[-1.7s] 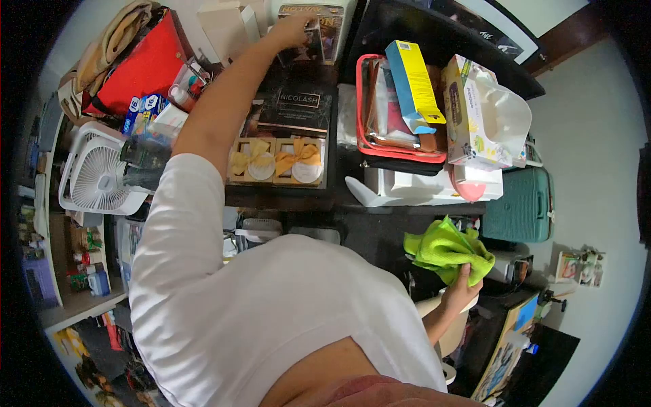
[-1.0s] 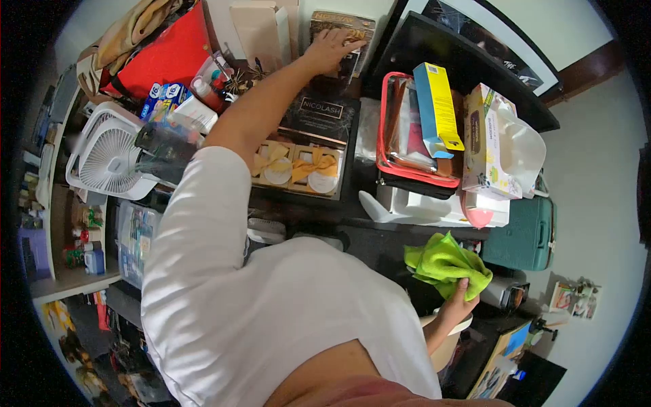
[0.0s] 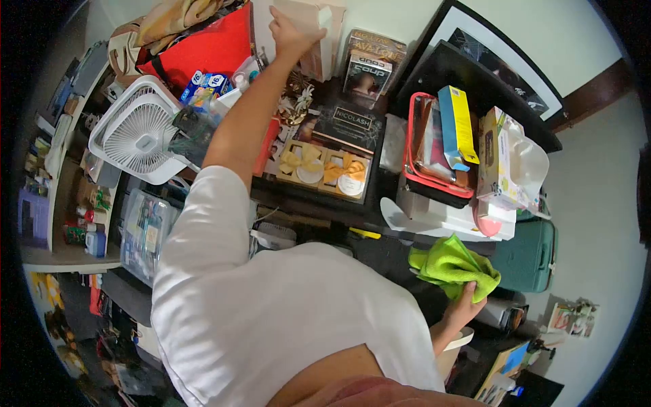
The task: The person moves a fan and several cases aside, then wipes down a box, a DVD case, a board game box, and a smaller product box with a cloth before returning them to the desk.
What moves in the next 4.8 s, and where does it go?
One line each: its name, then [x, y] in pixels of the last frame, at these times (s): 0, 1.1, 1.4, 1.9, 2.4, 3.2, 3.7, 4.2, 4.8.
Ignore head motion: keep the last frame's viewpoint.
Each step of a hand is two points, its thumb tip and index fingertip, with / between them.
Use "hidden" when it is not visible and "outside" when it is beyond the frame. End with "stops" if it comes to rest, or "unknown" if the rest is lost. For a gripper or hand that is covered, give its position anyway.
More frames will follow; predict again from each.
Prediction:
green cleaning cloth: [455, 267] [391, 154] [388, 170] [248, 159] [346, 194] [284, 211] [313, 213] [350, 198] [249, 193]
beige HODEKT product box: [293, 36] [266, 115] [268, 119] [249, 110] [242, 116] [214, 94] [250, 112] [255, 183] [264, 207]
left hand: [324, 33]/[270, 10] [212, 125]/[227, 78] [260, 155]/[260, 120] [221, 158]/[250, 127] [194, 160]/[214, 112] [201, 204]/[188, 142] [181, 212]/[171, 130] [178, 168]/[190, 141] [189, 170]/[199, 151]
right hand: [469, 282]/[478, 276] [382, 145]/[364, 131] [366, 164]/[375, 145] [252, 208]/[234, 163] [358, 185]/[358, 161] [258, 191]/[268, 153] [302, 151]/[306, 130] [307, 169]/[312, 148] [252, 167]/[254, 141]

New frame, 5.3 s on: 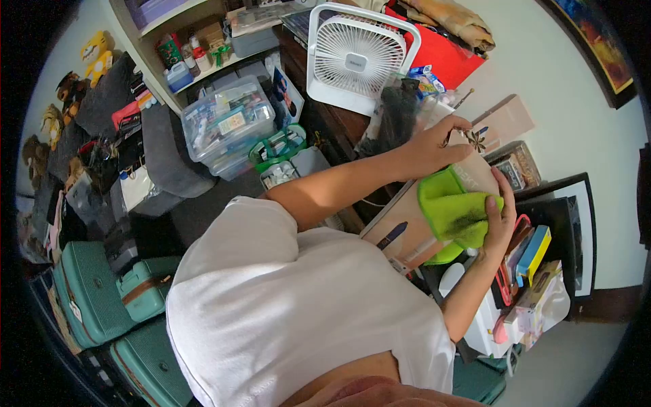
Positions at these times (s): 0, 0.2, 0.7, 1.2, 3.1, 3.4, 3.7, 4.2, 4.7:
green cleaning cloth: [456, 212] [453, 213] [446, 218] [468, 240] [503, 359] [551, 263] [550, 226] [519, 237] [522, 298]
beige HODEKT product box: [427, 212] [426, 209] [444, 200] [453, 210] [515, 218] stops
beige HODEKT product box: [500, 124] [500, 124] [500, 124] [500, 124] [543, 111] [548, 155] [512, 183] hidden hidden
left hand: [467, 151]/[468, 142] [464, 154]/[464, 140] [464, 159]/[468, 156] [465, 178]/[471, 164] [552, 108]/[527, 59] [543, 121]/[544, 106] [504, 211]/[522, 182] unknown
right hand: [487, 198]/[497, 171] [486, 201]/[499, 176] [476, 211]/[496, 183] [494, 233]/[515, 214] [516, 391]/[525, 374] [533, 270]/[557, 281] [546, 243]/[557, 208] [511, 249]/[525, 233] [512, 304]/[545, 265]

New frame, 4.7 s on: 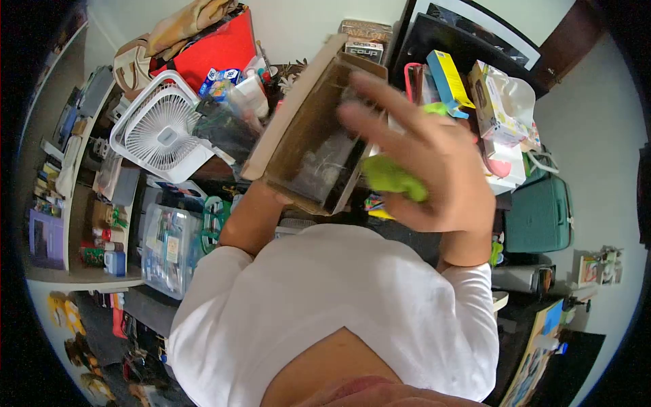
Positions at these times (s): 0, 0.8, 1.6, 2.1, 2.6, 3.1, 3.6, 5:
green cleaning cloth: [392, 173] [388, 167] [401, 150] [411, 156] [404, 151] [411, 143] [419, 147] [401, 135]
beige HODEKT product box: hidden hidden [343, 164] [351, 169] [348, 171] [352, 175] [356, 176] [344, 142]
right hand: [396, 187]/[369, 116] [383, 157]/[375, 109] [372, 143]/[370, 81] [384, 134]/[374, 112] [392, 106]/[378, 91] [391, 101]/[383, 95] [397, 111]/[389, 104] [389, 88]/[398, 57]

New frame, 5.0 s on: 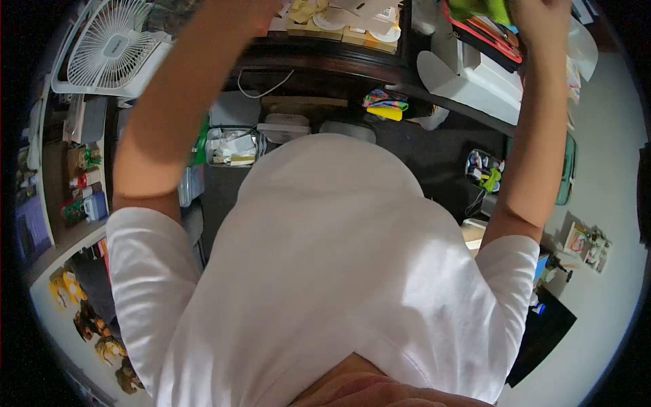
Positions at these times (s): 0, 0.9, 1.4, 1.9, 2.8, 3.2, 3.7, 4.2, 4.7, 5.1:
green cleaning cloth: [478, 10] [503, 24] [494, 13] outside [377, 2] [382, 3] outside outside [361, 28] [289, 3]
beige HODEKT product box: [364, 8] outside outside outside outside outside outside [274, 7] outside outside
left hand: outside [343, 122]/[356, 110] outside outside outside [292, 0]/outside [318, 3]/outside [258, 33]/outside outside [184, 8]/outside

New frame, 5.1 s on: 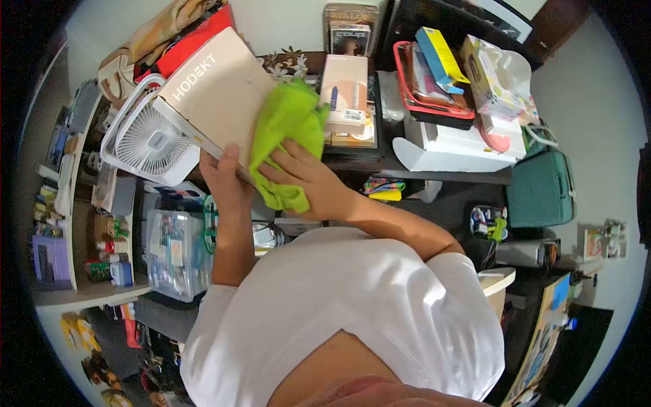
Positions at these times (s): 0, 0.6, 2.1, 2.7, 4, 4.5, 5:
green cleaning cloth: [289, 140] [368, 102] [483, 126] [495, 153] hidden hidden [417, 114]
beige HODEKT product box: [345, 94] [345, 94] [345, 94] [345, 94] hidden hidden [309, 16]
beige HODEKT product box: [226, 102] [272, 82] [313, 7] [324, 12] [324, 12] [324, 12] hidden
left hand: [233, 144]/[217, 122] [221, 115]/[195, 45] [285, 9]/outside [330, 20]/[323, 2] unknown
right hand: [283, 206]/[262, 165] [340, 161]/[357, 111] [502, 161]/[512, 151] [504, 183]/[517, 173] unknown

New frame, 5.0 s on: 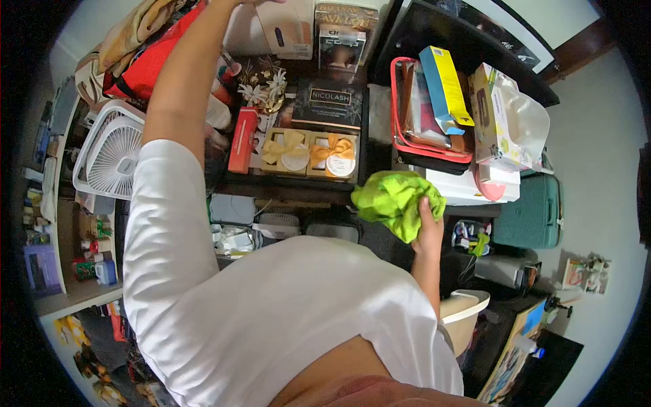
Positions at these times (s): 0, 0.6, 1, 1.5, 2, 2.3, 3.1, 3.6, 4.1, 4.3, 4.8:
green cleaning cloth: [398, 201] [402, 204] [378, 192] [383, 203] [372, 169] [369, 182] stops
beige HODEKT product box: [288, 26] [293, 37] [292, 49] [263, 88] stops
black NICOLASH box: [328, 103] [328, 103] [328, 103] [328, 103] [328, 103] [328, 103] [329, 101] [329, 88] [302, 99] [298, 124] [337, 46]
left hand: [282, 2]/outside [289, 22]/outside [290, 25]/outside [273, 137]/[273, 128] [262, 180]/[256, 165] [273, 153]/[256, 140] [311, 114]/[297, 103] [305, 105]/[287, 84] [277, 124]/[277, 106] [267, 142]/[262, 122] [232, 160]/[227, 144]
right hand: [424, 198]/[421, 188] [425, 203]/[423, 194] [398, 185]/[397, 176] [392, 193]/[402, 178] [368, 172]/[375, 157] [335, 156]/[347, 142] [343, 106]/[363, 99] [352, 98]/[372, 85] [351, 102]/[363, 70] [326, 117]/[344, 69] [344, 41]/[334, 19]

